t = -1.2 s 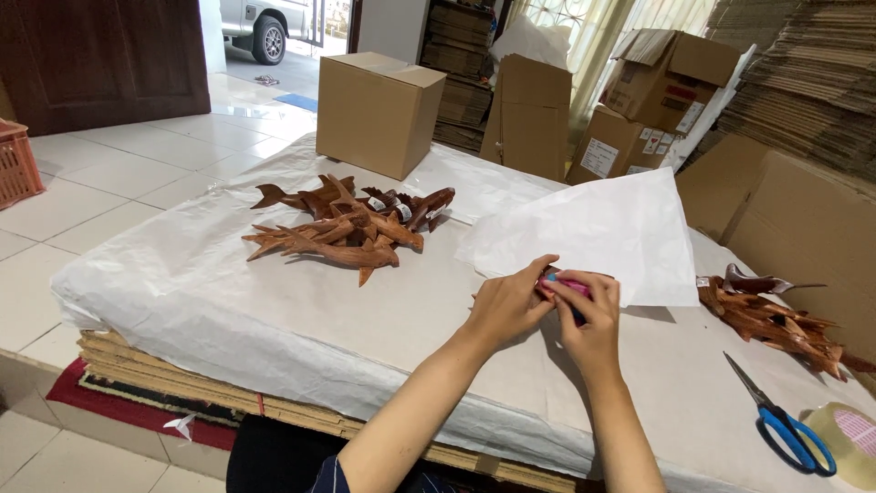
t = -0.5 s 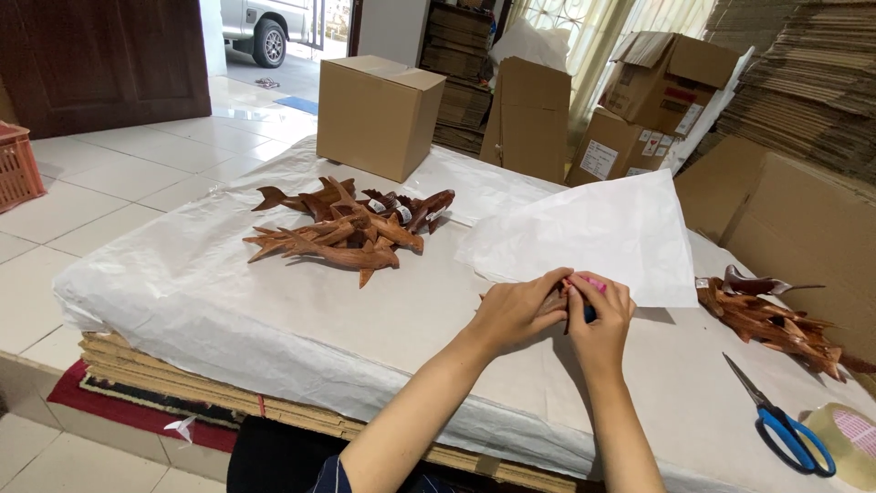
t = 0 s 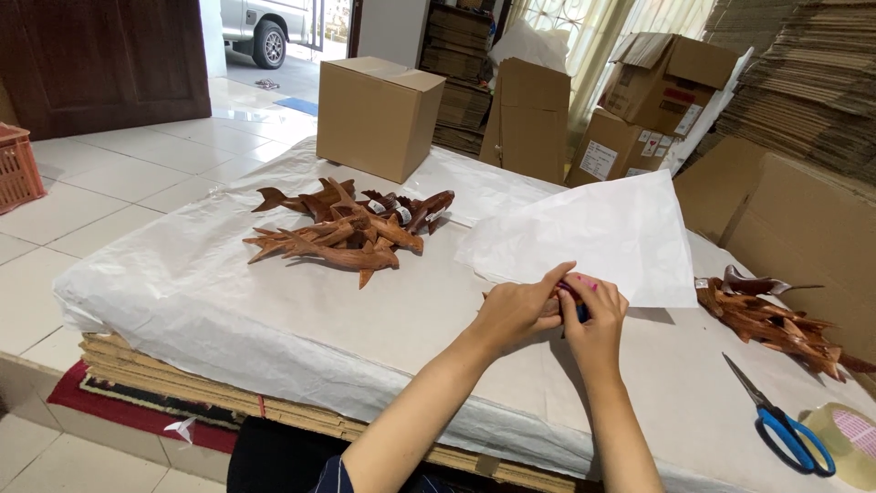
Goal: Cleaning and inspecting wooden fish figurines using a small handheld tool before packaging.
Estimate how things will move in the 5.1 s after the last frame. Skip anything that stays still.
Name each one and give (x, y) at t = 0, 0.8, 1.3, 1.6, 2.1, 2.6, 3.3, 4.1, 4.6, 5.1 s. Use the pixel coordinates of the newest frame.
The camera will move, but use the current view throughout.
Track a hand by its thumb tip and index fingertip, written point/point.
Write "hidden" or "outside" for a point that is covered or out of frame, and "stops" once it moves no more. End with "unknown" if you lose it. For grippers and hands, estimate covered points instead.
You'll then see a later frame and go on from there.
carved wooden fish figurine: (556, 300) (562, 305) (583, 291) (558, 293) (545, 303) (543, 304) (550, 303) (578, 277) (577, 281) (555, 267)
pink multicolored cloth: (583, 301) (586, 302) (633, 301) (603, 300) (578, 310) (585, 294) (574, 310) (601, 306) (614, 300) (565, 294)
left hand: (561, 317)/(569, 263) (574, 324)/(574, 273) (571, 302)/(524, 239) (571, 305)/(559, 283) (560, 286)/(543, 280) (564, 287)/(542, 276) (556, 277)/(545, 262) (564, 307)/(550, 265) (576, 305)/(551, 269) (529, 256)/(531, 263)
right hand: (559, 290)/(560, 278) (572, 292)/(572, 292) (620, 283)/(619, 286) (587, 283)/(586, 287) (562, 291)/(560, 280) (592, 282)/(579, 281) (539, 303)/(556, 282) (599, 286)/(603, 280) (616, 289)/(620, 263) (554, 306)/(554, 270)

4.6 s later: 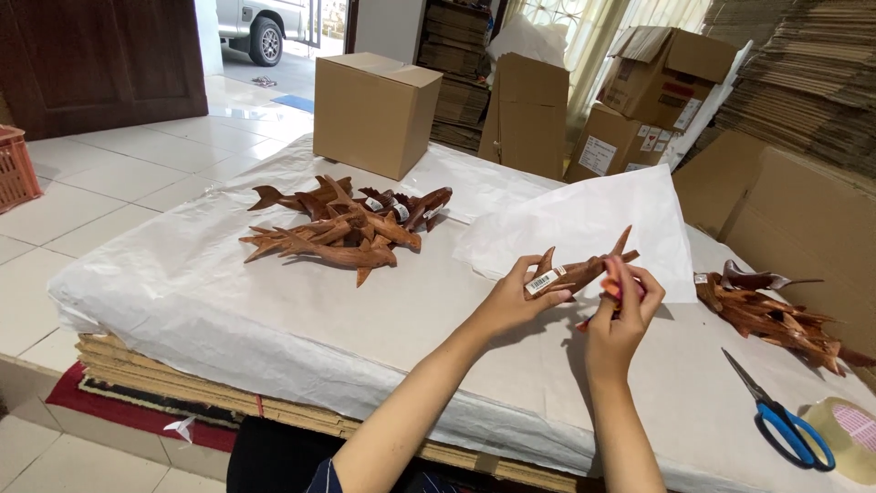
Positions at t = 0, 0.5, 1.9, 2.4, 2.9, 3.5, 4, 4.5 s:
carved wooden fish figurine: (575, 275) (554, 261) (560, 274) (552, 267) (550, 282) (552, 284) (536, 238) (525, 244)
pink multicolored cloth: (612, 293) (563, 288) (577, 300) (572, 292) (563, 305) (568, 303) (586, 298) (587, 301)
left hand: (573, 299)/(549, 264) (527, 251)/(530, 257) (540, 257)/(539, 264) (533, 257)/(534, 268) (545, 268)/(537, 272) (549, 268)/(539, 269) (528, 256)/(513, 251) (498, 237)/(494, 241)
right hand: (613, 282)/(618, 257) (553, 300)/(552, 264) (590, 286)/(599, 255) (556, 291)/(551, 270) (550, 293)/(554, 281) (568, 283)/(569, 274) (591, 280)/(592, 271) (593, 282)/(595, 273)

